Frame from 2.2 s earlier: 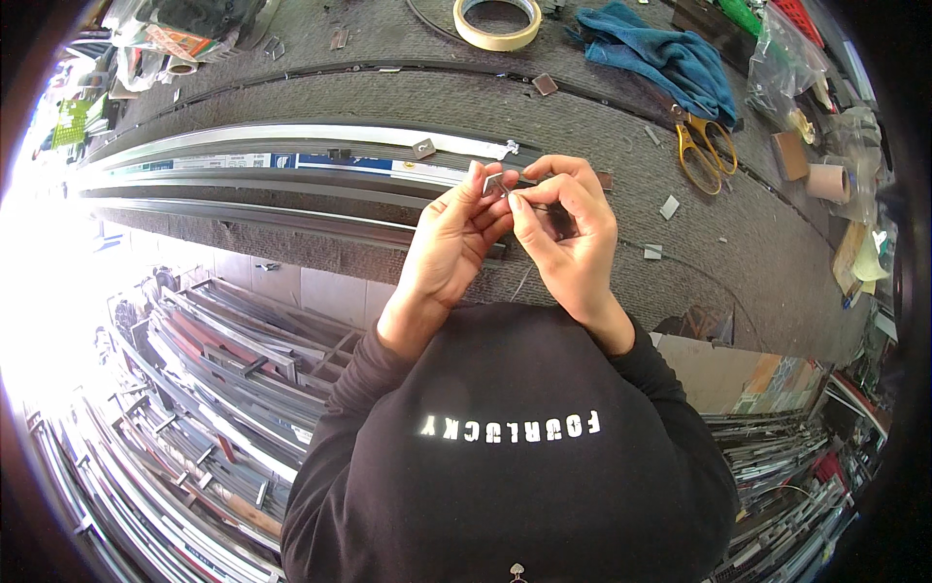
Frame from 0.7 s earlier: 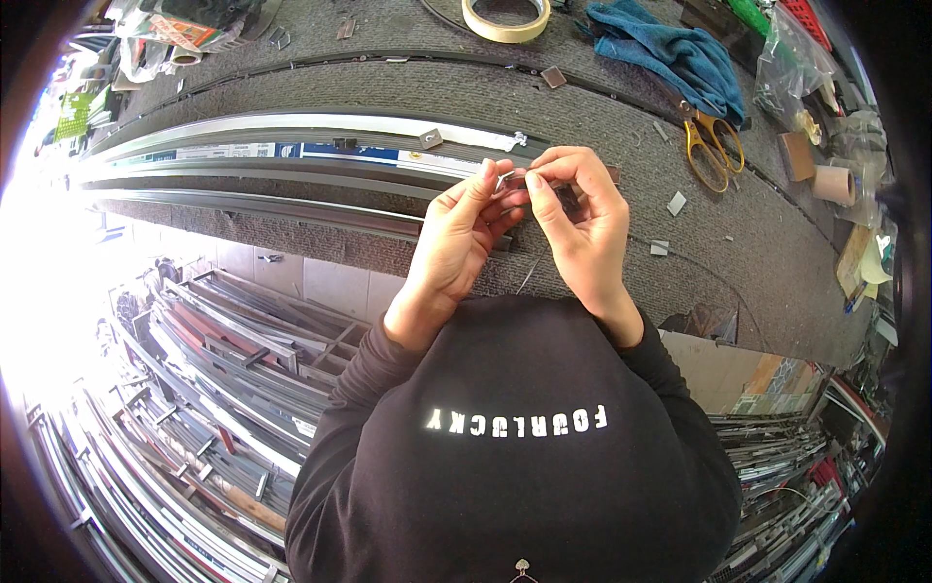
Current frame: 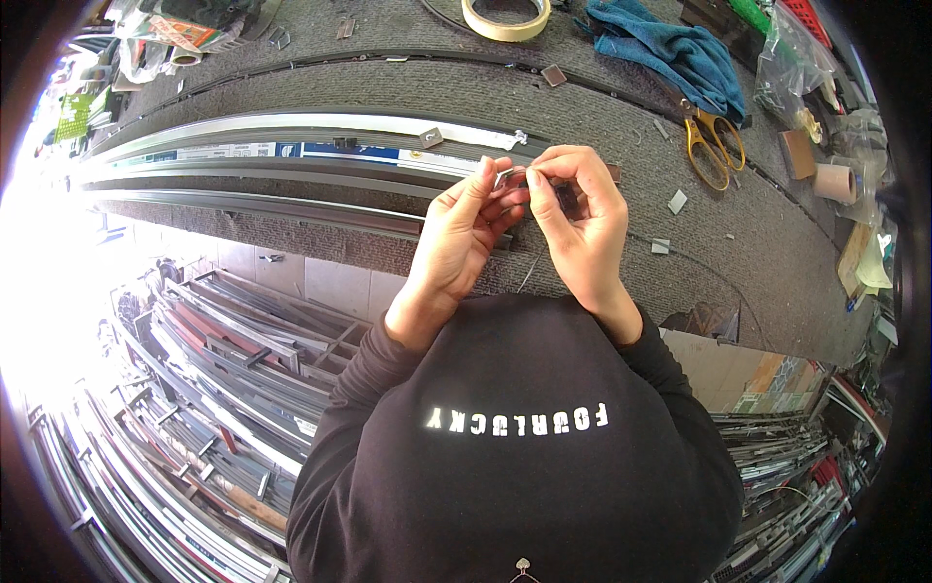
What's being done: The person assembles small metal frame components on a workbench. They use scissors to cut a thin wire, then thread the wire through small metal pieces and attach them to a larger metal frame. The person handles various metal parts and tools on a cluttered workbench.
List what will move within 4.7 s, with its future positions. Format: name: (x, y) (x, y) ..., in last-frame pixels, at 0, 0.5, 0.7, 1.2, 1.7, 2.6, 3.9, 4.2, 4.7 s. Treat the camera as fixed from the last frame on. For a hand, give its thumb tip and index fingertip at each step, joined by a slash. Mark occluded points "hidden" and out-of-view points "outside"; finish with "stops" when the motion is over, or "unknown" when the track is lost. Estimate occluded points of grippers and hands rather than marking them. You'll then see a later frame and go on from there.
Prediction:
small square metal bracket: (504, 179) (500, 176) (498, 174) (495, 172) (500, 173) hidden (800, 228) stops
thin gray wire: (527, 275) (527, 276) (530, 274) (534, 276) (537, 278) (514, 252) (680, 352) (685, 333) (696, 340)
left hand: (476, 164)/(507, 162) (470, 163)/(501, 160) (466, 162)/(497, 157) (466, 159)/(497, 155) (474, 162)/(502, 158) (505, 224)/(516, 209) (662, 357)/(661, 341) (683, 322)/(685, 315) (702, 347)/(733, 350)
right hand: (530, 179)/(538, 176) (530, 179)/(536, 176) (528, 178)/(525, 168) (521, 182)/(523, 179) (523, 179)/(520, 177) (502, 251)/(500, 218) (690, 370)/(681, 336) (691, 350)/(679, 331) (728, 330)/(709, 328)

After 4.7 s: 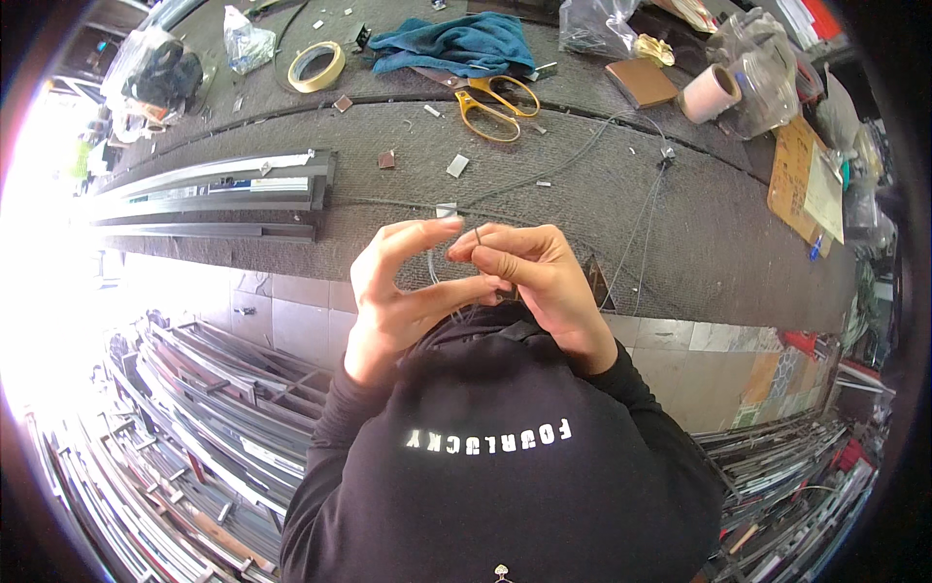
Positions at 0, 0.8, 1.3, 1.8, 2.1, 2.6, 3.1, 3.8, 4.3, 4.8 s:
thin gray wire: (434, 270) (475, 247) (482, 256) (490, 262) (483, 266) (478, 284) (480, 257) (502, 253) (503, 270) (495, 260)
left hand: (483, 292)/(491, 274) (469, 329)/(483, 319) (468, 327)/(484, 325) (508, 314)/(510, 294) (505, 328)/(492, 308) (395, 283)/(418, 277) (461, 273)/(445, 241) (462, 288)/(487, 265) (432, 278)/(434, 276) (381, 246)/(386, 244)
right hand: (481, 254)/(457, 257) (474, 297)/(469, 316) (497, 300)/(500, 319) (505, 310)/(507, 327) (509, 316)/(504, 341) (484, 324)/(476, 333) (477, 305)/(474, 296) (496, 300)/(501, 305) (490, 319)/(485, 328) (495, 287)/(487, 293)

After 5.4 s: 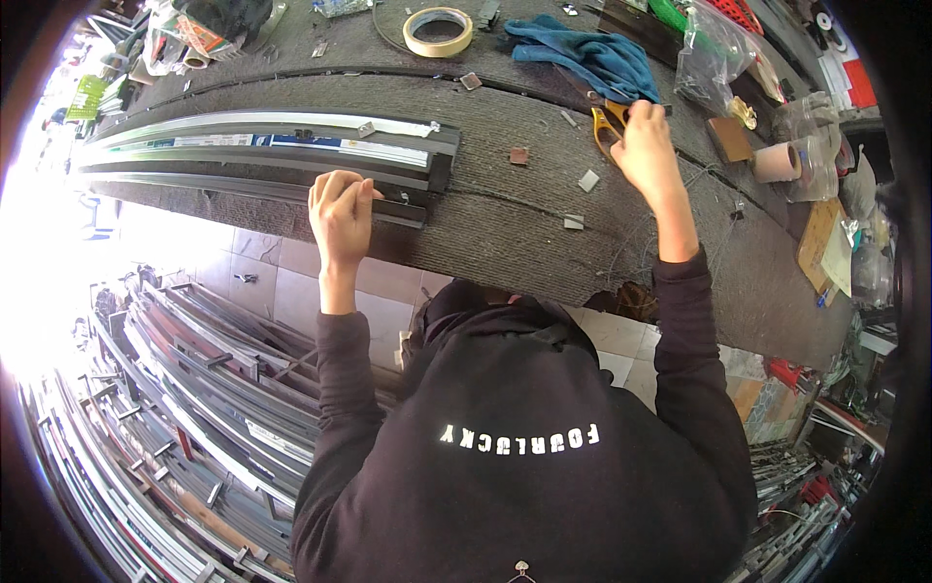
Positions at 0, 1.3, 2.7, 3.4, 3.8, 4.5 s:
yellow-handled scissors: (607, 117) (481, 272) (548, 129) stops
thin gray wire: (619, 255) (360, 221) (709, 268) (685, 392) (634, 295) (650, 271)
left hand: (374, 181)/(374, 195) (326, 191)/(356, 209) (402, 198)/(415, 213) (634, 346)/(693, 287) (566, 218)/(601, 211) (523, 256)/(552, 221)
right hand: (617, 139)/(635, 113) (463, 306)/(516, 292) (730, 215)/(737, 224) (736, 575)/(744, 571) unknown

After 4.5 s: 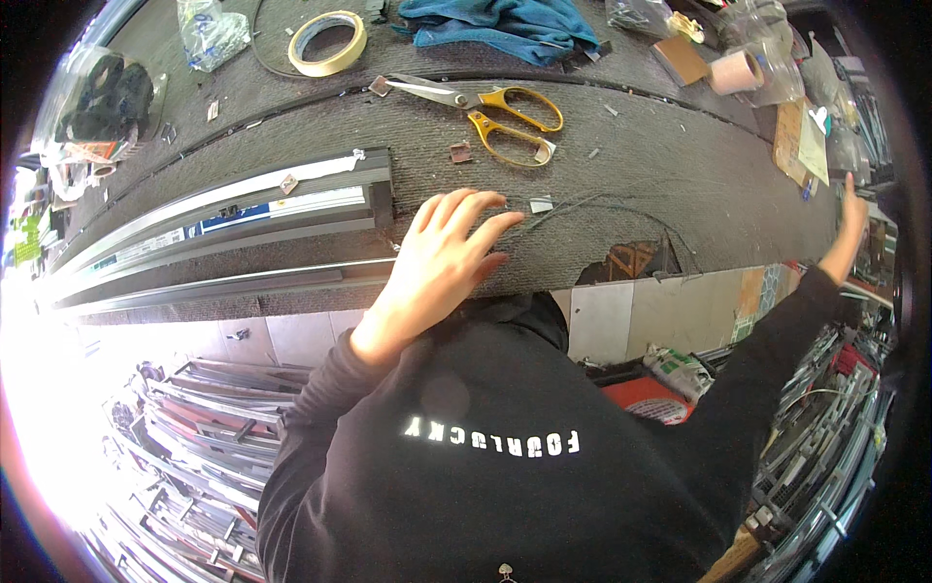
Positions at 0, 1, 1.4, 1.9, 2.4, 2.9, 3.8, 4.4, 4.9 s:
small dark end cap: hidden (477, 249) (473, 250) (471, 247) (437, 264) (439, 265) (432, 266) (439, 263) (446, 252)
thin gray wire: (626, 204) (581, 201) stops
left hand: (498, 257)/(517, 215) (415, 281)/(404, 248) (416, 282)/(407, 249) (415, 281)/(406, 247) (410, 283)/(403, 245) (418, 291)/(427, 269) (389, 283)/(366, 261) (389, 281)/(362, 259) (389, 275)/(365, 244)
right hand: (850, 175)/(862, 195) (487, 264)/(492, 235) (476, 262)/(482, 233) (477, 259)/(477, 236) (443, 273)/(445, 252) (441, 282)/(447, 241) (441, 285)/(433, 250) (437, 278)/(446, 241) (506, 142)/(530, 110)

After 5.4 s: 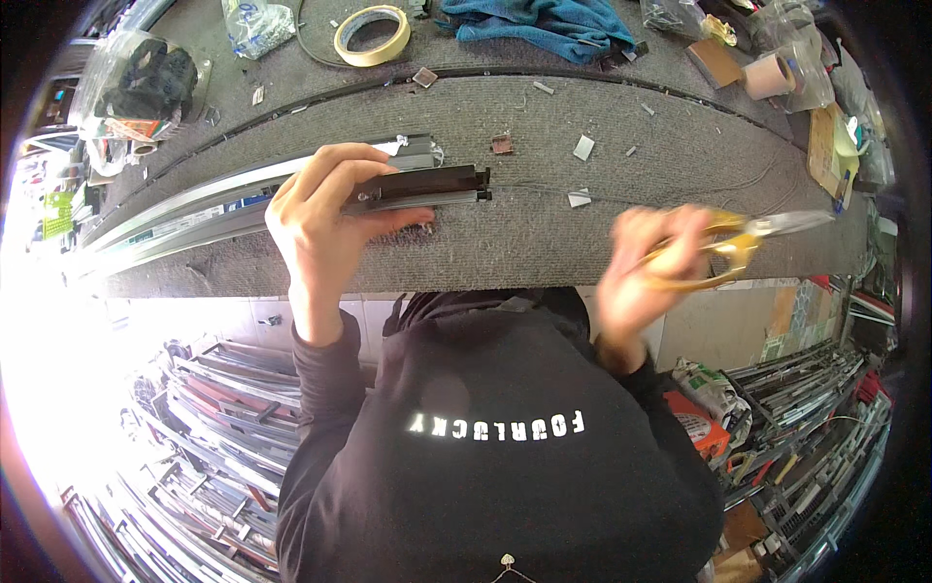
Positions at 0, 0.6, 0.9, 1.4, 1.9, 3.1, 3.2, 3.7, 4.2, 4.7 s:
yellow-handled scissors: (735, 238) (497, 250) (497, 241) (693, 242) (687, 226) (478, 106) (397, 140) (194, 353) (228, 301) (185, 282)
long dark aluminium rail: (226, 227) (211, 227) (202, 231) (204, 241) (211, 267) (57, 293) stops
small dark end cap: (484, 184) (478, 181) (472, 191) (470, 211) (430, 241) hidden hidden hidden hidden hidden
left hand: (420, 207)/(382, 175) (412, 213)/(374, 170) (411, 224)/(369, 176) (408, 244)/(374, 199) (392, 263)/(367, 233) (253, 186)/(274, 206) (218, 240)/(253, 254) (271, 358)/(274, 359) (233, 333)/(245, 335) (178, 350)/(182, 349)
right hand: (650, 223)/(625, 202) (498, 289)/(506, 298) (501, 265)/(512, 285) (618, 234)/(605, 261) (633, 220)/(615, 248) (452, 143)/(470, 176) (381, 188)/(405, 207) (205, 361)/(215, 356) (232, 298)/(233, 290) (188, 282)/(192, 278)

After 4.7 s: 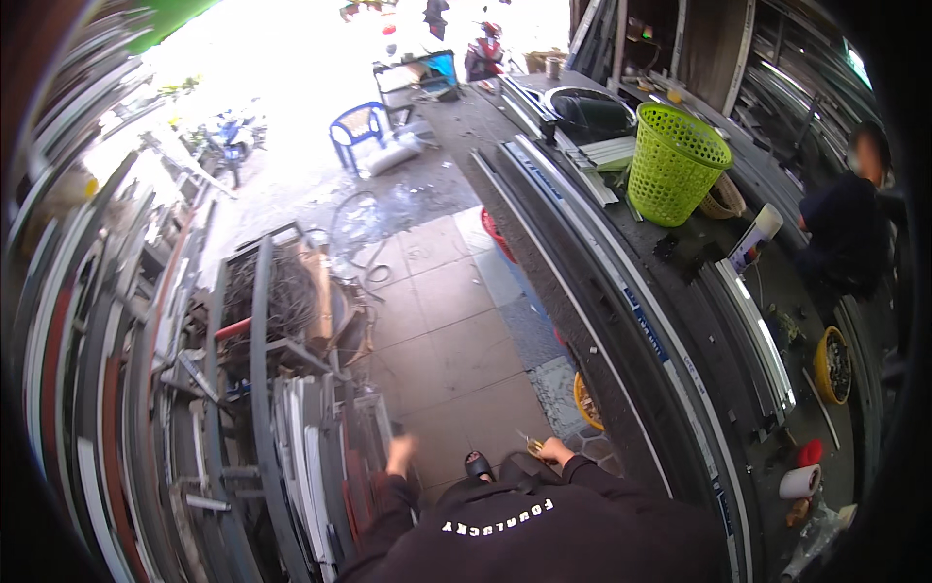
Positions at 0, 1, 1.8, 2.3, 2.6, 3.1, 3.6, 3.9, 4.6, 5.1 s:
yellow-handled scissors: (533, 445) hidden (511, 231) (522, 189) (526, 192) (542, 154) (422, 156) (430, 183) (462, 209) (455, 416)
long thin gray cord: hidden (482, 124) (469, 95) (461, 112) (446, 154) (403, 180) (483, 237) (487, 239) hidden hidden
left hand: (415, 435)/(418, 439) (497, 163)/(505, 153) (479, 132)/(477, 135) (447, 65)/(448, 70) (409, 103)/(411, 105) (349, 93)/(352, 100) (303, 141)/(304, 142) (324, 182)/(324, 186) (459, 197)/(459, 201) (491, 291)/(483, 287)
right hand: (536, 453)/(541, 455) (524, 324)/(524, 330) (503, 227)/(505, 234) (508, 193)/(518, 192) (513, 196)/(522, 194) (523, 159)/(532, 160) (423, 167)/(430, 164) (431, 189)/(435, 189) (454, 217)/(464, 207) (466, 400)/(468, 397)

